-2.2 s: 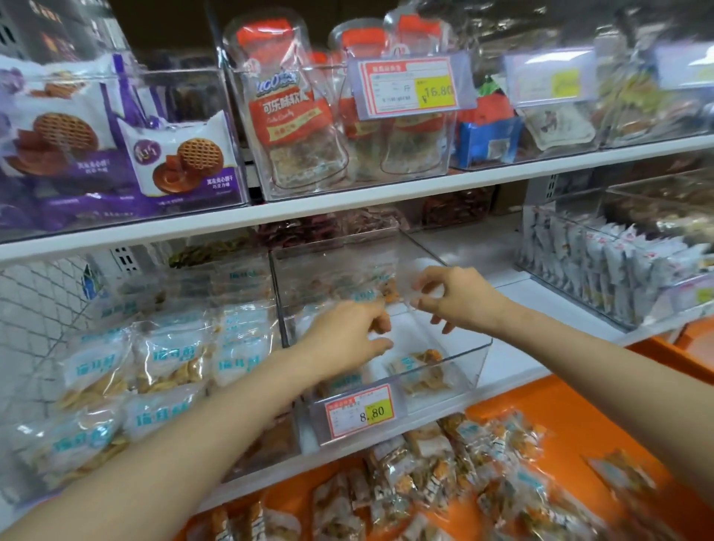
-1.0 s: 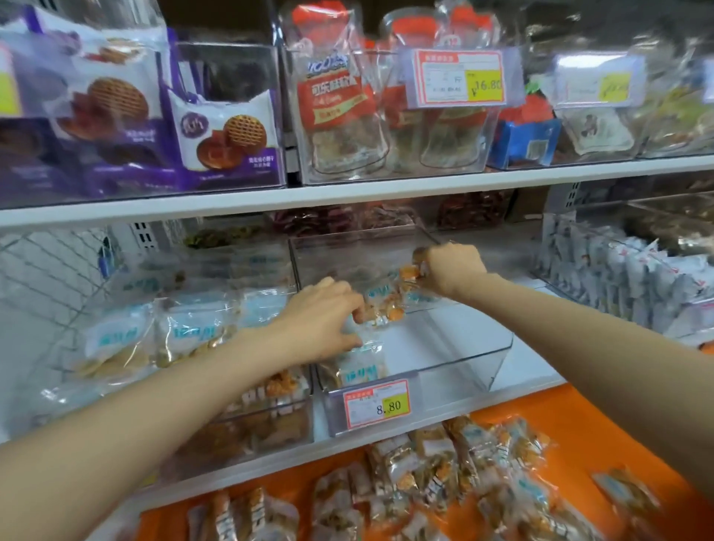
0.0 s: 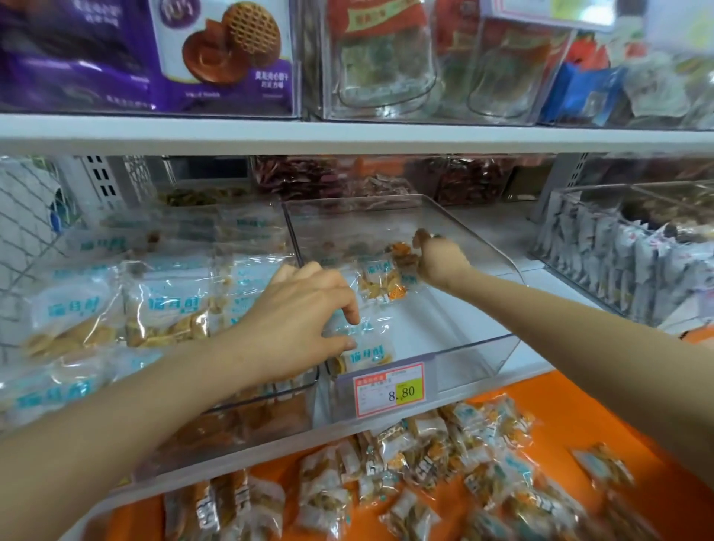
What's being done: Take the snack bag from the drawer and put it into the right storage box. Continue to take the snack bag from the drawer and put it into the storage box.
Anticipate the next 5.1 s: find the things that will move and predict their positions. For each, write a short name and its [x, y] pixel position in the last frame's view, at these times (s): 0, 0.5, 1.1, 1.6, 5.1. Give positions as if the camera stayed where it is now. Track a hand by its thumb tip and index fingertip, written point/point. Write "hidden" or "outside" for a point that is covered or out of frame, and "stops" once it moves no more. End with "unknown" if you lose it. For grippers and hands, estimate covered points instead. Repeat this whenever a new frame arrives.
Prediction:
clear snack bag with teal label: [404, 262] [400, 253] [398, 251] [396, 246] hidden
left hand: [372, 334]/[375, 310] [362, 335]/[376, 316] [368, 331]/[379, 313] [359, 325]/[377, 312] [326, 540]/[334, 517]
right hand: [418, 260]/[422, 241] [412, 275]/[411, 240] [405, 266]/[394, 244] [403, 260]/[389, 240] unknown

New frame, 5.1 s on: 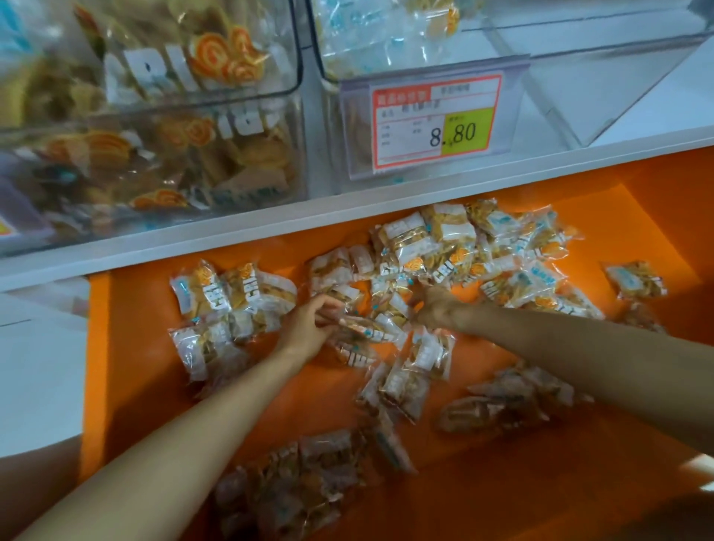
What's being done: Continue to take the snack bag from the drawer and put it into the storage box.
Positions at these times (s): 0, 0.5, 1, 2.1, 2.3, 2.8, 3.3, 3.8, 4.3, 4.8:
clear snack bag with orange print: [363, 327] [368, 330] [426, 292] outside outside hidden hidden hidden outside outside
clear snack bag with teal label: [353, 351] [358, 356] [400, 334] [368, 17] outside stops
clear snack bag with white lettering: hidden hidden [516, 254] [685, 93] outside hidden hidden hidden outside outside
clear snack bag with teal label: hidden hidden [573, 320] outside outside outside outside [445, 4] outside outside
left hand: [336, 325]/[344, 309] [349, 325]/[352, 324] [408, 287]/[420, 282] outside outside unknown

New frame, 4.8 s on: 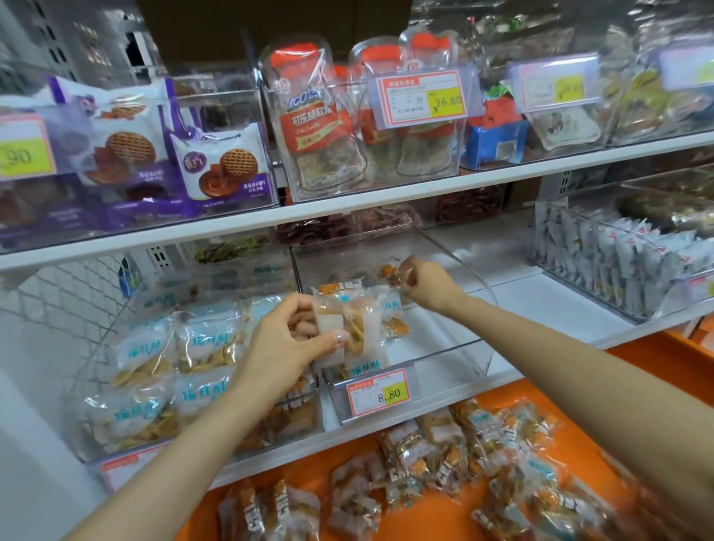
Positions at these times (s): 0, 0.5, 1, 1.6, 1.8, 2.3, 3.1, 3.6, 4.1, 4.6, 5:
clear snack bag with orange print: [340, 290] [340, 290] [340, 290] [340, 290] [340, 290] [340, 290] [340, 290] [340, 290] [347, 304] [369, 263] [421, 292]
clear snack bag with teal label: [357, 338] [357, 338] [357, 338] [356, 327] [355, 325] [371, 286] [405, 337] stops
clear snack bag with white lettering: [348, 327] [376, 324] [408, 336] [413, 340] [408, 345] [449, 359] stops
left hand: [348, 334]/[334, 309] [330, 337]/[344, 307] [321, 329]/[329, 321] [362, 331]/[333, 294] [359, 335]/[337, 295] [383, 294]/[355, 279] [362, 366]/[338, 346] [358, 356]/[343, 327] [360, 293]/[342, 269] [364, 261]/[345, 240] [353, 366]/[345, 340]
right hand: [405, 288]/[404, 275] [389, 316]/[377, 297] [412, 334]/[411, 310] [391, 342]/[398, 316] [407, 345]/[405, 316] [384, 301]/[377, 289] [416, 349]/[402, 320] [408, 350]/[403, 318] [408, 352]/[402, 318] [385, 271]/[388, 251] [411, 280]/[424, 265]

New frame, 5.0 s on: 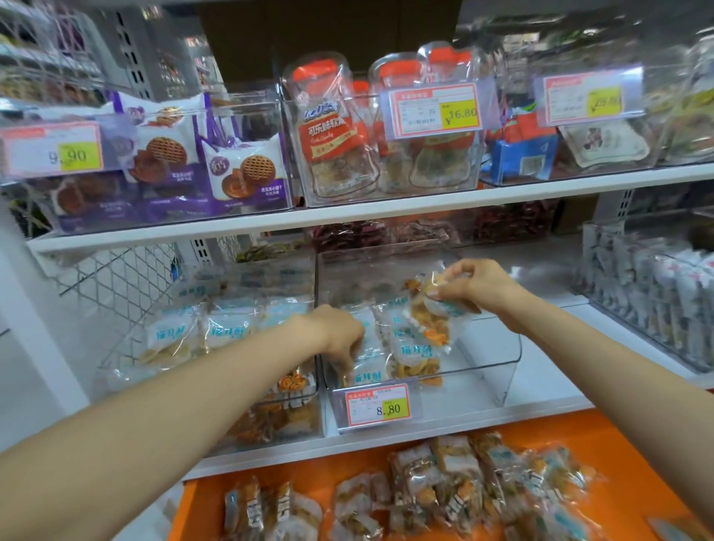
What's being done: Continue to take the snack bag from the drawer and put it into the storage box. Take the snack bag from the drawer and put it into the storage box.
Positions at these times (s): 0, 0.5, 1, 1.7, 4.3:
clear snack bag with orange print: [433, 307] [420, 364] [422, 385] [402, 376] hidden
left hand: [360, 375]/[356, 348] [355, 382]/[347, 364] [356, 379]/[345, 358] [346, 365]/[338, 367] [328, 475]/[318, 485]
right hand: [426, 294]/[442, 280] [433, 358]/[417, 353] [441, 366]/[426, 371] [386, 375]/[384, 369] [479, 475]/[470, 479]

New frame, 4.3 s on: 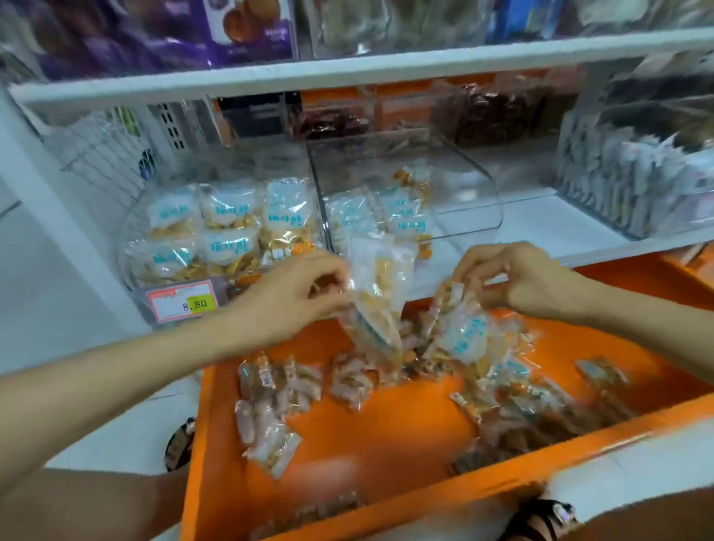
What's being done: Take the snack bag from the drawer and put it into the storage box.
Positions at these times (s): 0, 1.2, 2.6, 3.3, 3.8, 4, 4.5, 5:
clear snack bag with orange print: [377, 296] [370, 177] stops
clear snack bag with teal label: [460, 329] [460, 240] [380, 172] [409, 164] [452, 156] [435, 173] [422, 190] [416, 173]
left hand: [353, 299]/[348, 300] [446, 214]/[453, 209] [370, 174]/[375, 158] [398, 175]/[397, 158] [362, 187]/[363, 181] [361, 196]/[367, 191] [363, 197]/[369, 192] [398, 182]/[380, 162]
right hand: [466, 305]/[460, 306] [472, 217]/[479, 210] [436, 234]/[430, 232] [432, 163]/[438, 156] [467, 133]/[457, 133] [437, 153]/[442, 143] [416, 177]/[424, 177] [423, 155]/[426, 152]

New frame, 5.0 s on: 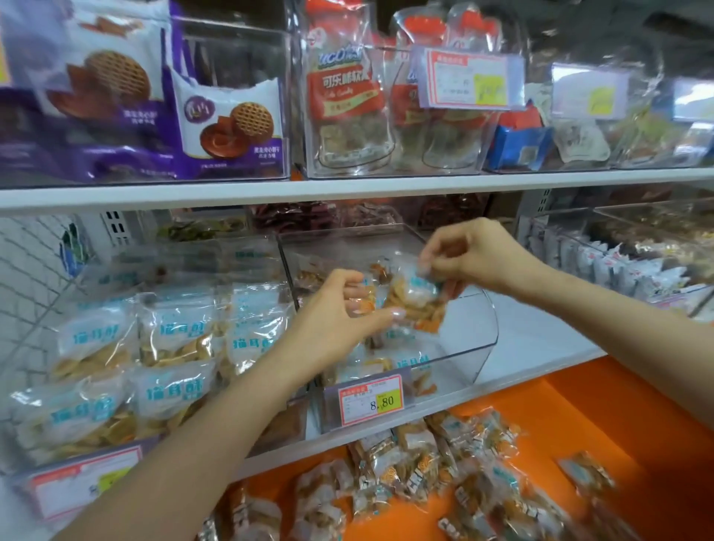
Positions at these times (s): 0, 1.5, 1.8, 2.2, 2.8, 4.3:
clear snack bag with teal label: [415, 296] [309, 338] [312, 336] [311, 328] [313, 333] hidden
clear snack bag with teal label: hidden [397, 319] [405, 324] [416, 261] [391, 276] [391, 279]
left hand: [398, 310]/[372, 279] [293, 334]/[283, 319] [295, 333]/[288, 321] [296, 330]/[289, 318] [297, 335]/[290, 322] [312, 472]/[340, 420]
right hand: [420, 274]/[425, 273] [418, 313]/[425, 310] [389, 322]/[402, 310] [395, 249]/[405, 218] [391, 271]/[392, 271] [393, 277]/[388, 267]

